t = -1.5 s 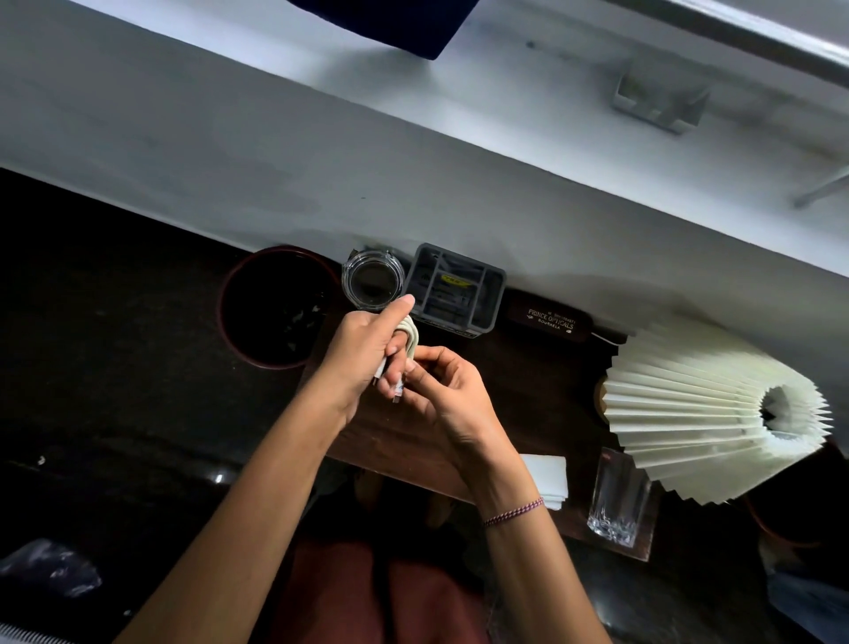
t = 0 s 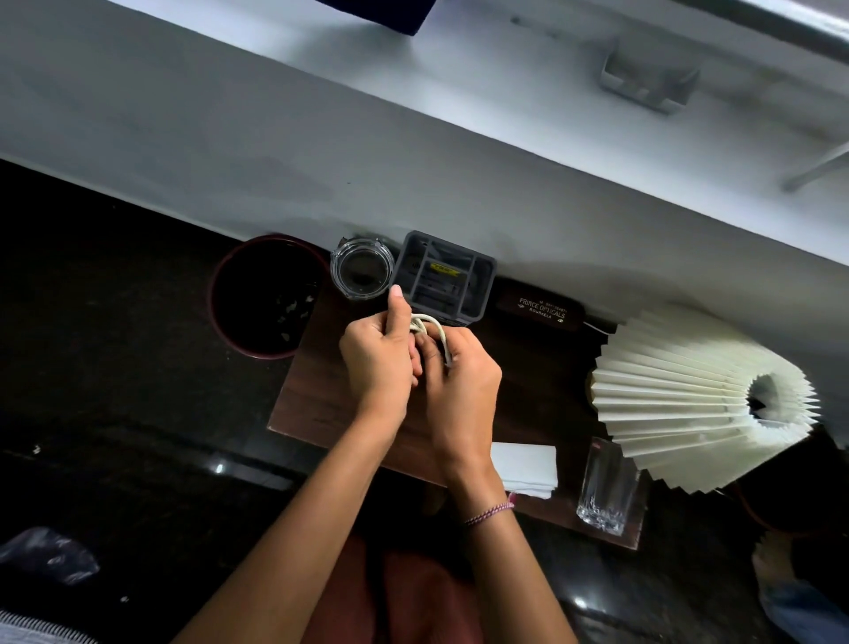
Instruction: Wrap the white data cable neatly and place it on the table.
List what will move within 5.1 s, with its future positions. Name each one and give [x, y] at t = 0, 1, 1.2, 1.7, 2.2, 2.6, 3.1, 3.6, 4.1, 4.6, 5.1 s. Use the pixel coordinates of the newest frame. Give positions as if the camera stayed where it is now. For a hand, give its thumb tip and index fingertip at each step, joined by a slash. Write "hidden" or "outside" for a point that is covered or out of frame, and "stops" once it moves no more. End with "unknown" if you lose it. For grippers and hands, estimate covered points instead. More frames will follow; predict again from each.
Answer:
white data cable: [427, 332] [418, 339] [419, 341] [424, 351] [430, 351] [420, 353] [429, 363] [432, 375] [444, 374] [428, 373] [423, 377]
left hand: [394, 285]/[416, 349] [402, 295]/[409, 316] [402, 297]/[407, 319] [416, 320]/[418, 354] [429, 329]/[431, 352] [414, 329]/[416, 357] [436, 347]/[432, 370] [439, 359]/[439, 380] [442, 347]/[441, 370] [413, 334]/[414, 356] [413, 338]/[419, 363]
right hand: [425, 334]/[420, 329] [434, 354]/[433, 348] [435, 356]/[433, 344] [418, 368]/[423, 361] [434, 352]/[438, 353] [424, 359]/[430, 366] [426, 370]/[431, 364] [424, 384]/[430, 383] [448, 371]/[452, 355] [456, 385]/[441, 371] [435, 386]/[434, 377]

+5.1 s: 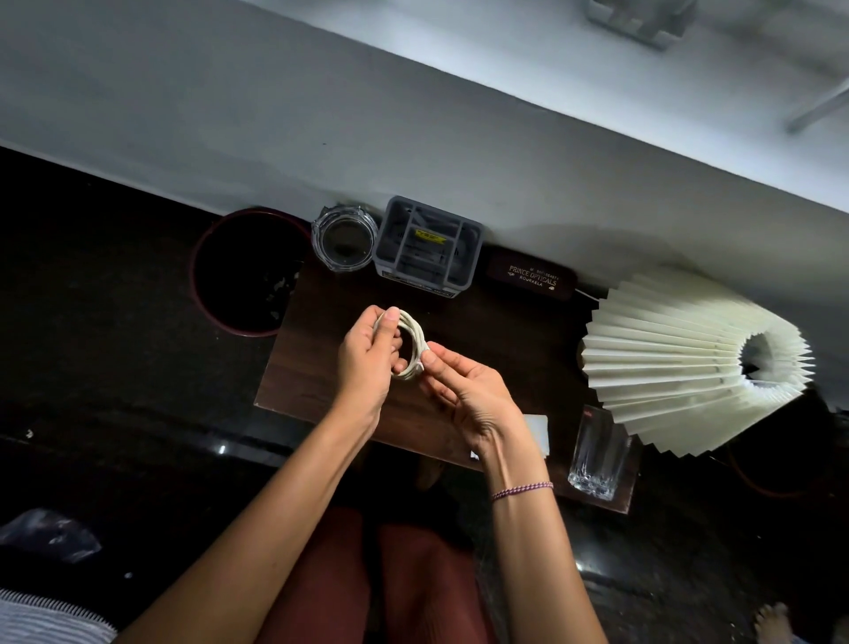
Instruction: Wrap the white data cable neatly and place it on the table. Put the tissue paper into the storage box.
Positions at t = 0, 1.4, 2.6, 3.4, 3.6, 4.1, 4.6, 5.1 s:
white data cable: [405, 345] [428, 358] [492, 329] [501, 309] stops
folded white tissue paper: [533, 436] [533, 436] [533, 436] [533, 436] [518, 432] [485, 415] [506, 271] [483, 225]
left hand: [394, 306]/[400, 332] [423, 335]/[426, 357] [472, 332]/[470, 329] [474, 346]/[477, 335] [461, 379]/[470, 376] [450, 395]/[452, 383] [516, 290]/[501, 256] [472, 230]/[475, 242]
right hand: [418, 354]/[418, 346] [436, 363]/[445, 360] [509, 323]/[515, 314] [524, 363]/[528, 347] [511, 430]/[514, 414] [492, 403]/[508, 404] [513, 261]/[499, 273] [475, 229]/[462, 232]

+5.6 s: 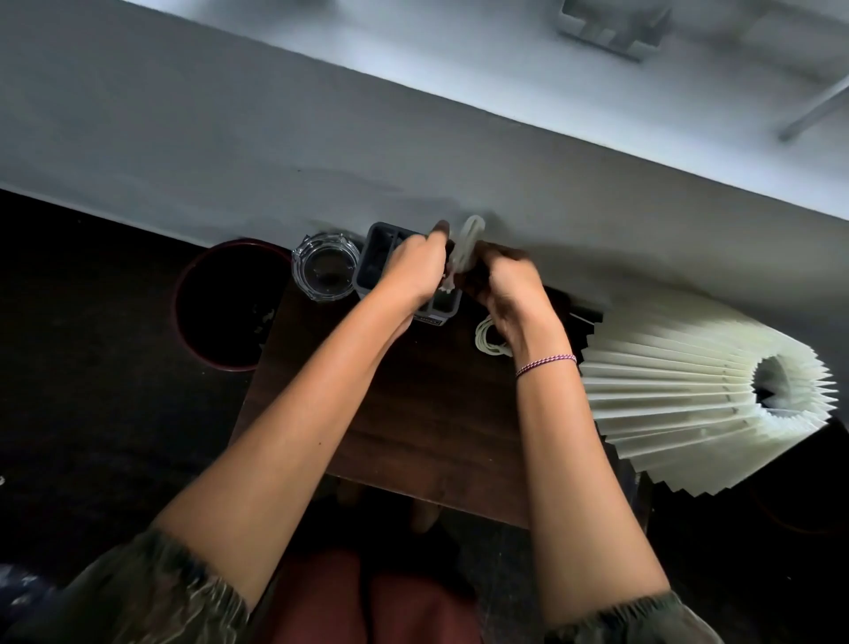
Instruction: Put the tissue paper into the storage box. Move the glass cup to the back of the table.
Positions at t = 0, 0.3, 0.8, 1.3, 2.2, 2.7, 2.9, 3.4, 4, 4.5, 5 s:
folded white tissue paper: [464, 247] [467, 256] [461, 247] [457, 265] [458, 280] stops
tall clear drinking glass: [614, 492] [614, 492] [614, 492] [614, 492] [614, 492] [614, 492] [619, 501] [596, 500] [427, 452] [312, 295] [313, 232]
left hand: [455, 215]/[456, 255] [442, 221]/[465, 253] [458, 218]/[472, 250] [451, 241]/[461, 270] [558, 448]/[545, 445] [612, 496]/[576, 476] [618, 501]/[597, 489] [590, 500]/[575, 490] [443, 465]/[415, 444] [326, 331]/[305, 281] [299, 228]/[291, 230]
right hand: [478, 249]/[460, 249] [478, 238]/[458, 253] [483, 237]/[461, 242] [468, 262]/[448, 266] [565, 478]/[556, 461] [617, 523]/[652, 513] [608, 511]/[628, 499] [578, 512]/[611, 490] [419, 494]/[441, 437] [333, 275]/[334, 303] [343, 227]/[348, 246]

